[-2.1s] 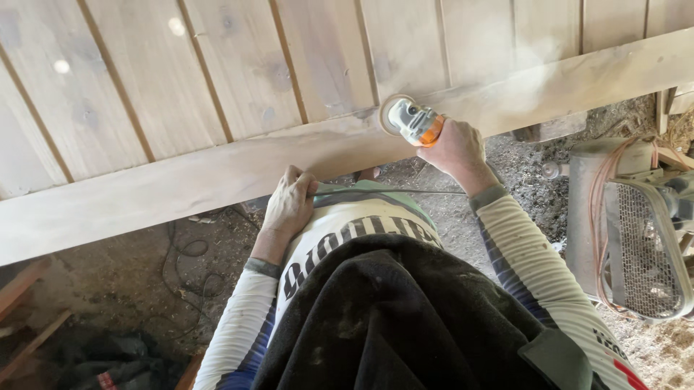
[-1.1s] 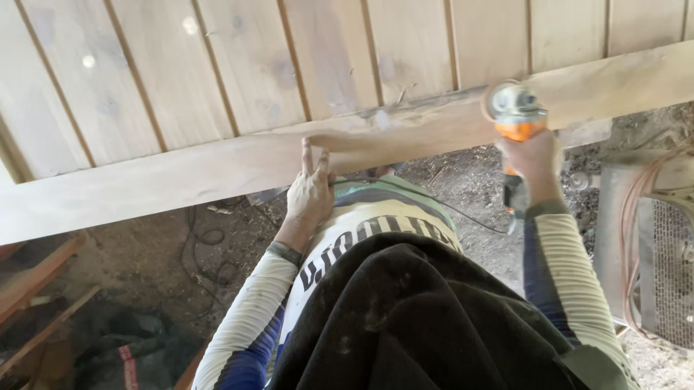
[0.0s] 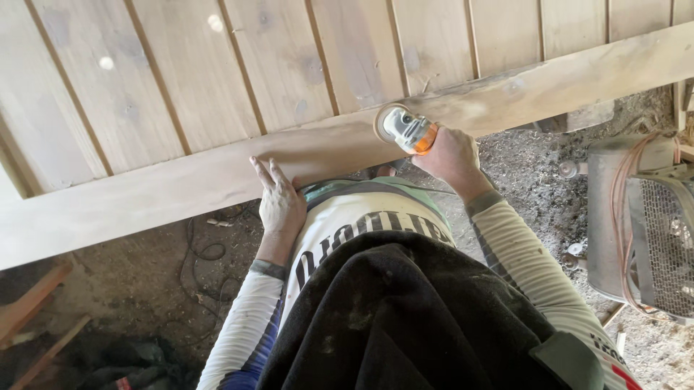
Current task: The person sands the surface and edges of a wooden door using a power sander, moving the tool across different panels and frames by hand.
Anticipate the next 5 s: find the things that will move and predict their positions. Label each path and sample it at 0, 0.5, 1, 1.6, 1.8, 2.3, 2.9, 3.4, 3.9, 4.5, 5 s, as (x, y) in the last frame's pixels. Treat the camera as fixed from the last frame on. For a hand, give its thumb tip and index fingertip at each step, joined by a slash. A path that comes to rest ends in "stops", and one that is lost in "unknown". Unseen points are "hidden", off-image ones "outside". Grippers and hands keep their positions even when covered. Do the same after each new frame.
orange and gray power sander: (413, 132) (431, 128) (500, 109) (496, 104) (437, 104) (331, 145) (427, 125) (490, 110) (503, 98) (334, 129) (403, 116)
black power cord: (321, 182) (332, 175) (346, 184) (335, 182) (333, 180) (289, 194) (318, 179) (339, 181) (339, 179) (309, 180) (330, 174)
left hand: (294, 182)/(268, 163) (309, 172)/(282, 153) (323, 175)/(298, 154) (317, 176)/(293, 156) (313, 180)/(294, 157) (269, 200)/(234, 181) (299, 182)/(268, 160) (318, 171)/(290, 152) (318, 175)/(297, 153) (285, 188)/(254, 163) (306, 169)/(279, 150)
right hand: (414, 158)/(429, 143) (431, 154)/(447, 137) (489, 137)/(505, 125) (479, 126)/(498, 118) (426, 129)/(440, 117) (344, 161)/(356, 150) (424, 150)/(439, 137) (479, 137)/(498, 124) (487, 120)/(506, 111) (348, 146)/(360, 136) (407, 141)/(421, 130)

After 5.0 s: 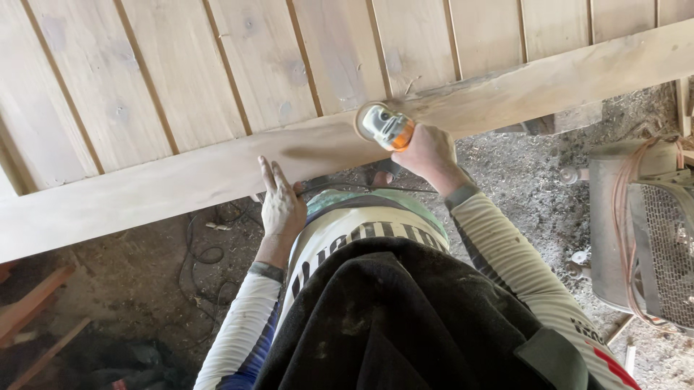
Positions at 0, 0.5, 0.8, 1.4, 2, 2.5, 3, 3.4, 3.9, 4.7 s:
orange and gray power sander: (391, 130) (456, 116) (526, 107) (425, 124) (348, 166) (450, 155) (565, 120) (513, 113) (348, 144) (446, 150)
black power cord: (319, 186) (342, 183) (358, 180) (314, 185) (275, 188) (353, 183) (373, 189) (334, 191) (280, 187) (338, 177)
left hand: (294, 181)/(269, 162) (319, 176)/(297, 153) (337, 177)/(333, 143) (290, 187)/(269, 163) (244, 187)/(209, 176) (331, 176)/(313, 146) (359, 181)/(347, 149) (313, 185)/(305, 160) (261, 187)/(229, 172) (317, 165)/(289, 146)
right hand: (395, 154)/(409, 143) (452, 143)/(466, 128) (509, 132)/(531, 124) (417, 151)/(427, 141) (366, 182)/(374, 166) (447, 173)/(459, 167) (547, 138)/(568, 134) (495, 135)/(518, 117) (358, 165)/(368, 153) (450, 168)/(461, 157)

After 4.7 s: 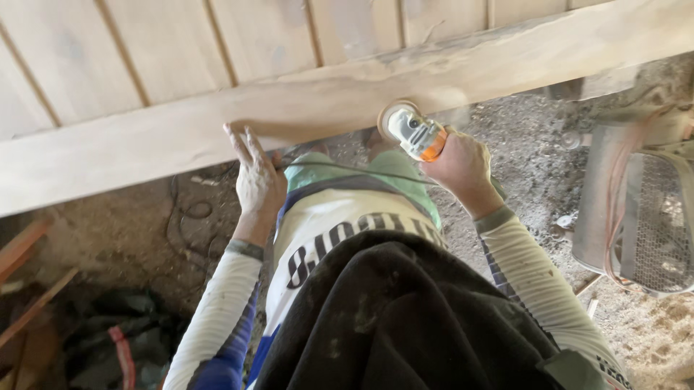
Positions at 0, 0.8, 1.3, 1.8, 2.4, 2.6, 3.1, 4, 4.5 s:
orange and gray power sander: (421, 138) (412, 120) (264, 140) (401, 102) (597, 56) (673, 40) outside (447, 120) (575, 88)
black power cord: (299, 164) (281, 182) (244, 205) (301, 180) (424, 146) (457, 147) (432, 162) (380, 166) (433, 144)
left hand: (275, 150)/(242, 127) (253, 179)/(224, 154) (225, 212)/(193, 194) (277, 164)/(261, 133) (408, 131)/(400, 91) (440, 134)/(438, 96) (416, 150)/(410, 147) (368, 167)/(369, 159) (421, 149)/(418, 144)
right hand: (424, 158)/(437, 146) (407, 147)/(417, 134) (288, 157)/(299, 146) (402, 128)/(416, 117) (574, 88)/(598, 75) (647, 68)/(675, 60) (676, 70)/outside (458, 138)/(472, 128) (571, 114)/(589, 102)

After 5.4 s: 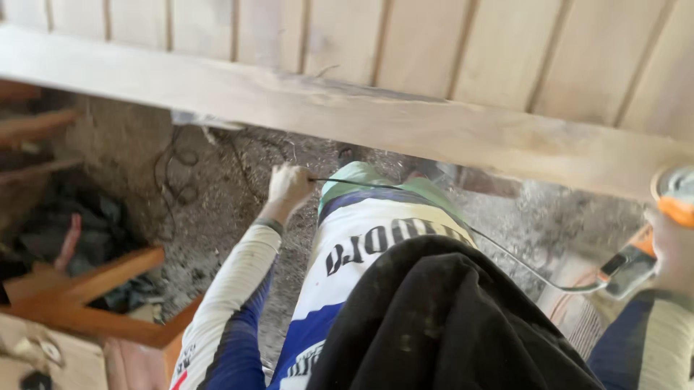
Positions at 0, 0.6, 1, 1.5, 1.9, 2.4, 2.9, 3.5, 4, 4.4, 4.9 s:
orange and gray power sander: (670, 217) (509, 134) (462, 115) (450, 80) (470, 70) (466, 105) (492, 142) (536, 158) (687, 223) (616, 178) (389, 100)
black power cord: (327, 180) (217, 215) (286, 192) (290, 195) (330, 202) (320, 237) (309, 204) (376, 199) (384, 182) (380, 174) (371, 163)
left hand: (313, 176)/(312, 184) (182, 204)/(187, 200) (289, 209)/(288, 215) (305, 212)/(305, 211) (344, 213)/(348, 216) (325, 255)/(332, 265) (304, 218)/(303, 223) (359, 190)/(346, 211) (372, 170)/(359, 188) (368, 166)/(363, 172) (359, 159)/(350, 169)
right hand: (645, 191)/(659, 182) (483, 147)/(508, 136) (445, 137)/(467, 133) (435, 109)/(454, 97) (456, 102)/(473, 91) (450, 129)/(466, 114) (474, 164)/(492, 151) (533, 185)/(554, 173) (657, 234)/(681, 228) (586, 189)/(618, 183) (389, 124)/(410, 110)

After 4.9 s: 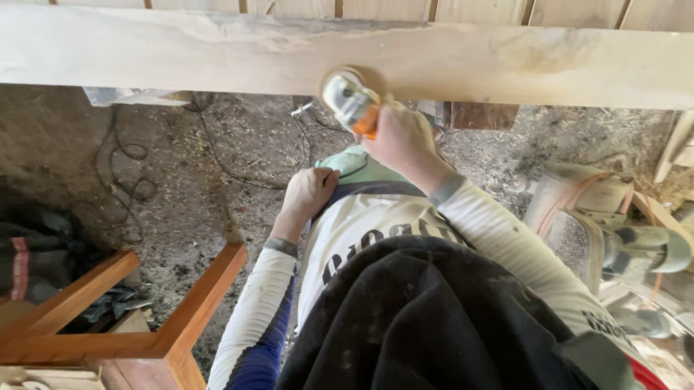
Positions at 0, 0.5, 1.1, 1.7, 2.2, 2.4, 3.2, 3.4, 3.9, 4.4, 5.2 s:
orange and gray power sander: (357, 108) (423, 124) (548, 135) (347, 72) (487, 96) (539, 108) (603, 143) (588, 144) (460, 124) (509, 132) (624, 144)
black power cord: (349, 173) (351, 169) (356, 164) (346, 163) (358, 165) (366, 164) (325, 174) (327, 169) (343, 164) (334, 159) (342, 165)
left hand: (336, 173)/(328, 183) (335, 167)/(327, 179) (341, 160)/(333, 169) (332, 166)/(327, 175) (342, 165)/(332, 174) (350, 163)/(342, 169) (314, 175)/(311, 192) (317, 172)/(314, 180) (326, 164)/(327, 170) (319, 159)/(319, 177) (329, 164)/(328, 176)
right hand: (362, 134)/(381, 116) (424, 151)/(439, 135) (516, 150)/(541, 139) (364, 100)/(377, 86) (477, 130)/(495, 113) (523, 136)/(546, 122) (580, 163)/(605, 148) (563, 161)/(580, 156) (452, 153)/(463, 142) (504, 163)/(519, 143) (594, 159)/(613, 155)

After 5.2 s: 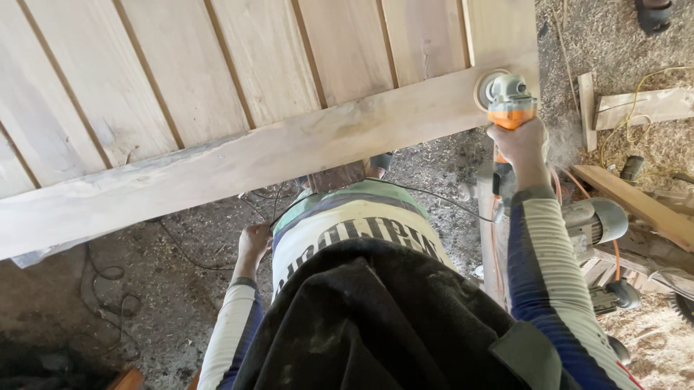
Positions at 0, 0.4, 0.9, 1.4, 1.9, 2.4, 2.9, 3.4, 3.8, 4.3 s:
orange and gray power sander: (510, 107) (374, 118) (324, 145) (400, 123) (495, 114) (361, 135) (351, 138) (396, 124) (448, 118) (531, 101)
black power cord: (282, 214) (277, 216) (262, 224) (275, 216) (274, 221) (279, 222) (277, 217) (283, 207) (285, 206) (297, 202)
left hand: (268, 218)/(273, 229) (264, 220)/(270, 233) (250, 230)/(257, 242) (264, 218)/(270, 234) (263, 225)/(269, 236) (267, 226)/(273, 240) (267, 219)/(273, 235) (271, 211)/(278, 226) (273, 210)/(279, 226) (282, 204)/(279, 208)
right hand: (490, 130)/(507, 120) (376, 146)/(382, 131) (338, 168)/(345, 148) (403, 153)/(414, 132) (477, 135)/(494, 128) (366, 161)/(370, 146) (364, 161)/(373, 139) (400, 151)/(413, 130) (446, 145)/(461, 126) (511, 126)/(530, 122)

